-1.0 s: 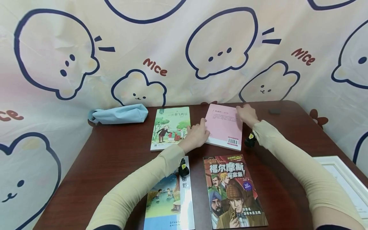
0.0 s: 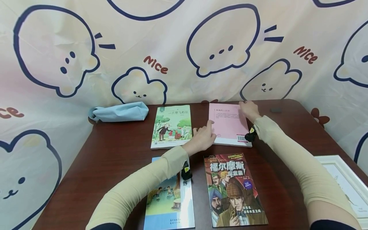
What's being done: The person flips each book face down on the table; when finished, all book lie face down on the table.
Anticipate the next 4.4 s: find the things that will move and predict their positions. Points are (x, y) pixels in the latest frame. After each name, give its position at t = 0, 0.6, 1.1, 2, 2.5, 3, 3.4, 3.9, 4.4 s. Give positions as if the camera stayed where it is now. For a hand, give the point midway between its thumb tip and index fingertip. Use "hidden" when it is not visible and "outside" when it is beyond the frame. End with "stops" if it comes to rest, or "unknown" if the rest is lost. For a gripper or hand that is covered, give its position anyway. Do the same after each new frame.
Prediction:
left hand: (210, 127) (207, 125) (166, 117) (141, 123) (143, 126) (146, 128) stops
right hand: (240, 102) (240, 101) (224, 96) (199, 101) (195, 104) (191, 104) (185, 103) (183, 105) (182, 105)

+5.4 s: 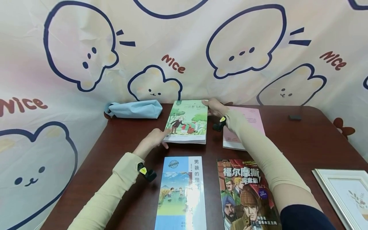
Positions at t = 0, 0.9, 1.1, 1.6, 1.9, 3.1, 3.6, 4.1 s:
light green book: (187, 121) (186, 117) (185, 117) (185, 116) (184, 115) (183, 112) stops
left hand: (165, 136) (165, 135) (163, 134) (163, 131) (162, 129) (161, 126) (161, 124) (160, 123)
right hand: (197, 102) (199, 98) (201, 98) (203, 98) stops

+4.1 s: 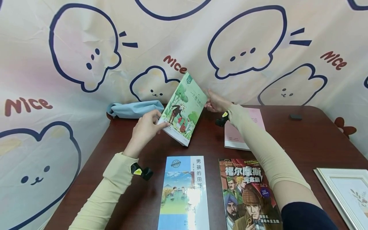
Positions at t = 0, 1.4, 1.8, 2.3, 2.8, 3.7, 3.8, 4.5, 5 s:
right hand: (204, 95) (196, 95) (196, 95) (197, 96) (198, 99) (198, 99) (199, 98) (200, 100) (199, 102)

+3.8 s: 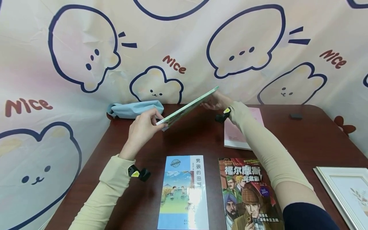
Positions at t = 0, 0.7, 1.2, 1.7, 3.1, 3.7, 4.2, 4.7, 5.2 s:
light green book: (187, 108) (188, 111) (187, 113) (187, 117) (187, 123) (187, 125) (186, 126) stops
left hand: (161, 123) (159, 125) (157, 127) (157, 131) (162, 142) (164, 144) (163, 145) (163, 144) (160, 129)
right hand: (198, 98) (200, 99) (198, 102) (196, 104) (196, 107) (196, 109) (196, 111) (197, 109) (201, 109)

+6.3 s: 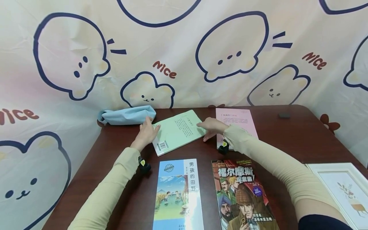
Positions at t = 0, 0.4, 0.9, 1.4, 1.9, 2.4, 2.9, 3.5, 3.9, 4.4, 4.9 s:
left hand: (152, 122) (151, 122) (150, 124) (152, 127) (155, 129) (158, 130) (158, 131) stops
right hand: (197, 125) (197, 122) (200, 112) (200, 107) (201, 103) (203, 102) stops

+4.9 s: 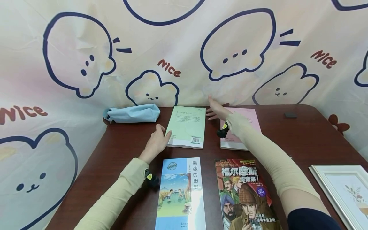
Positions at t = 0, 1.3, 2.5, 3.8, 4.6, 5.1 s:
left hand: (164, 131) (156, 164) (164, 211) (165, 211) (161, 202) (158, 207)
right hand: (206, 98) (197, 148) (190, 156) (186, 164) (185, 161) (186, 155)

